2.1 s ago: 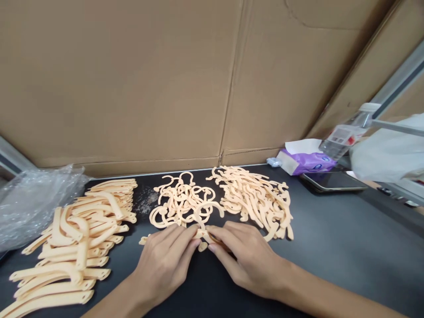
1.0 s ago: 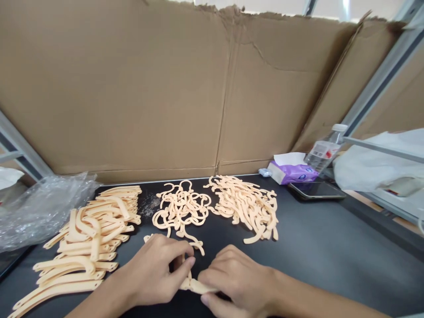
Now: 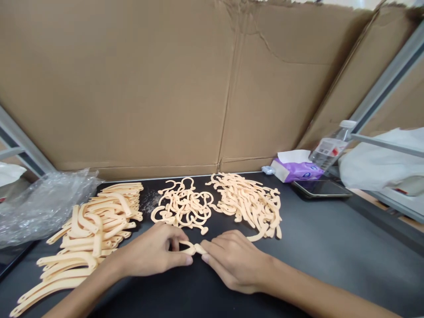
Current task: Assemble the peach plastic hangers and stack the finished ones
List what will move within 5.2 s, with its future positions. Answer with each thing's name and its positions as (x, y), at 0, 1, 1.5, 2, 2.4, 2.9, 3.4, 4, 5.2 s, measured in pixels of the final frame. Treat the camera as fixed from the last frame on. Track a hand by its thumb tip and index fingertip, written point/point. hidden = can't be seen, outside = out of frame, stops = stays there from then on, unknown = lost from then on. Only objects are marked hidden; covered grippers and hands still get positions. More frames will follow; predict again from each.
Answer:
peach plastic folding hanger: (195, 248) (197, 246) (198, 236) (202, 245) (195, 227) (194, 228) (194, 228) (194, 228) (192, 236)
left hand: (192, 258)/(189, 250) (190, 258)/(189, 261) (191, 247)/(193, 245) (193, 256)/(201, 249) (190, 236)/(190, 230) outside/(190, 285) outside/(189, 287) outside/(190, 288) (223, 249)/(228, 235)
right hand: (207, 257)/(209, 258) (206, 260)/(211, 256) (207, 249)/(207, 247) (211, 259)/(210, 257) (208, 243)/(203, 235) outside/(220, 277) outside/(225, 287) outside/(227, 286) outside/(225, 279)

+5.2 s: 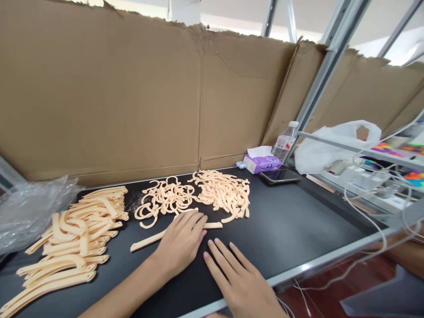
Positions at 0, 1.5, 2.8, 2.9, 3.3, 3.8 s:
peach plastic folding hanger: (176, 226) (164, 234) (160, 234) (161, 234) (161, 231) (158, 233)
left hand: (202, 231)/(207, 220) (188, 233)/(206, 222) (196, 228)/(203, 225) (197, 228)/(203, 225) (198, 227)/(200, 228) (197, 226)/(196, 230)
right hand: (205, 317)/(205, 255) (217, 199)/(221, 205) (213, 202)/(213, 201) (210, 200)/(214, 201) (208, 197)/(218, 203) (211, 196)/(212, 207)

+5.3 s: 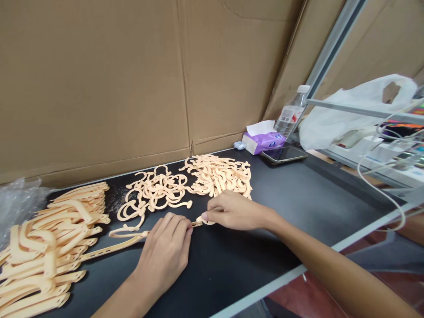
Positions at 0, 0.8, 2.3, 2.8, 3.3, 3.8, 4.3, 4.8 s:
peach plastic folding hanger: (143, 236) (143, 235) (143, 239) (142, 239) (141, 241) (140, 217) (147, 173) (145, 178)
peach notched hanger end piece: (215, 216) (214, 219) (212, 221) (213, 222) (214, 215) (220, 200) (229, 182) (232, 181)
left hand: (190, 228)/(192, 231) (190, 227)/(191, 233) (189, 229)/(192, 236) (190, 229)/(190, 239) (188, 228)/(192, 229) (186, 232)/(196, 216) (196, 236)/(206, 228) (233, 229)/(237, 228)
right hand: (204, 217)/(220, 224) (203, 218)/(219, 227) (203, 222)/(218, 225) (205, 223)/(219, 225) (204, 216)/(219, 220) (206, 201)/(223, 209) (214, 181)/(222, 193) (216, 180)/(224, 191)

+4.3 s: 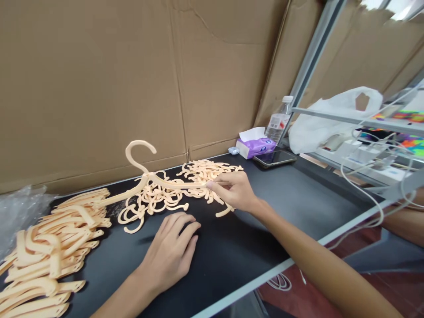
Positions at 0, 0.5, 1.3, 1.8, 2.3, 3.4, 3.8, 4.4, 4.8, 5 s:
peach plastic folding hanger: (147, 178) (145, 181) (142, 201) (147, 191) (148, 192) (183, 209) (199, 196) (204, 190) (211, 202) (212, 200)
peach notched hanger end piece: (222, 184) (224, 183) (220, 191) (223, 187) (224, 187) (258, 186) (261, 184) (248, 181) (271, 197) (265, 195)
peach notched hanger end piece: hidden (229, 214) (156, 251) (165, 243) (111, 224) (155, 238) (140, 236) (149, 244) (157, 249) (155, 249)
left hand: (193, 235)/(201, 227) (226, 227)/(231, 227) (156, 259)/(155, 249) (173, 240)/(176, 239) (125, 220)/(123, 212) (165, 237)/(168, 234) (147, 235)/(149, 233) (157, 236)/(163, 236) (171, 242)/(166, 254) (171, 241)/(164, 252)
right hand: (208, 183)/(216, 194) (209, 182)/(218, 193) (205, 193)/(215, 203) (208, 188)/(220, 198) (209, 190)/(224, 200) (176, 244)/(179, 233) (185, 212)/(189, 219) (188, 208)/(192, 215) (179, 232)/(185, 229) (181, 226)/(182, 228)

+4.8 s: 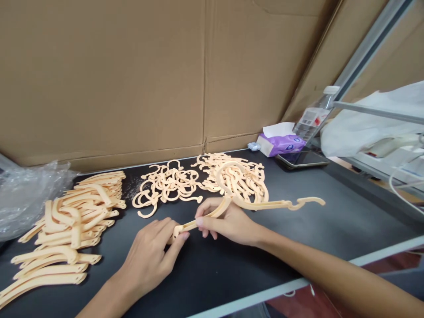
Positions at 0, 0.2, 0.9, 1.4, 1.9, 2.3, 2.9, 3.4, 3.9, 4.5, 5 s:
peach plastic folding hanger: (229, 198) (229, 195) (231, 194) (234, 191) (234, 198) (239, 202) (242, 204) (239, 198) (232, 200) (232, 191) (194, 182)
peach notched hanger end piece: (307, 201) (300, 199) (269, 174) (272, 172) (272, 165) (273, 159) (277, 154) (283, 156) (291, 167) (285, 177) (253, 181)
peach notched hanger end piece: (168, 237) (166, 237) (177, 242) (174, 237) (176, 244) (177, 248) (180, 249) (182, 243) (177, 239) (172, 238) (133, 233)
left hand: (183, 232)/(176, 243) (183, 232)/(174, 240) (183, 240)/(186, 244) (182, 238)/(187, 238) (181, 243)/(191, 239) (183, 248)/(199, 235) (186, 248)/(196, 241) (185, 241)/(192, 234) (180, 238)/(192, 226) (186, 236)/(193, 227) (153, 228)/(151, 228)
right hand: (193, 224)/(198, 222) (196, 218)/(195, 220) (203, 218)/(204, 221) (205, 213)/(206, 216) (205, 219)/(206, 222) (205, 224)/(205, 228) (207, 227)/(208, 230) (205, 219)/(209, 223) (205, 218)/(208, 221) (202, 212)/(205, 216) (204, 207)/(207, 212)

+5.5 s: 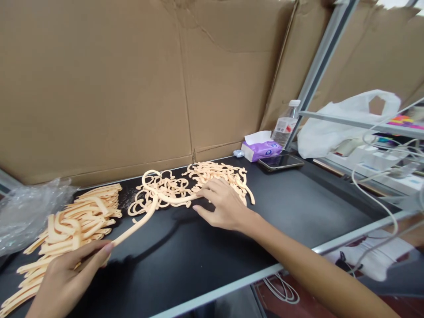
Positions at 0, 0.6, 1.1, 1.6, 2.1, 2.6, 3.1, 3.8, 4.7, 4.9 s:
peach plastic folding hanger: (157, 197) (158, 203) (154, 201) (168, 202) (172, 202) (168, 223) (171, 263) (183, 247) (182, 241) (179, 241)
peach notched hanger end piece: (211, 188) (215, 176) (185, 181) (200, 195) (207, 195) (203, 212) (196, 233) (197, 239) (193, 236) (190, 236)
peach notched hanger end piece: (93, 255) (83, 280) (92, 277) (101, 273) (129, 231) (138, 257) (160, 231) (175, 234) (173, 228) (168, 227)
left hand: (115, 247)/(112, 248) (112, 266)/(106, 261) unknown
right hand: (196, 204)/(197, 199) (197, 195)/(202, 184) (190, 225)/(190, 197) (204, 205)/(193, 201) (211, 204)/(201, 206) (209, 222)/(198, 221) (204, 240)/(184, 237) (197, 258)/(187, 237) (191, 254)/(181, 225) (184, 254)/(181, 228)

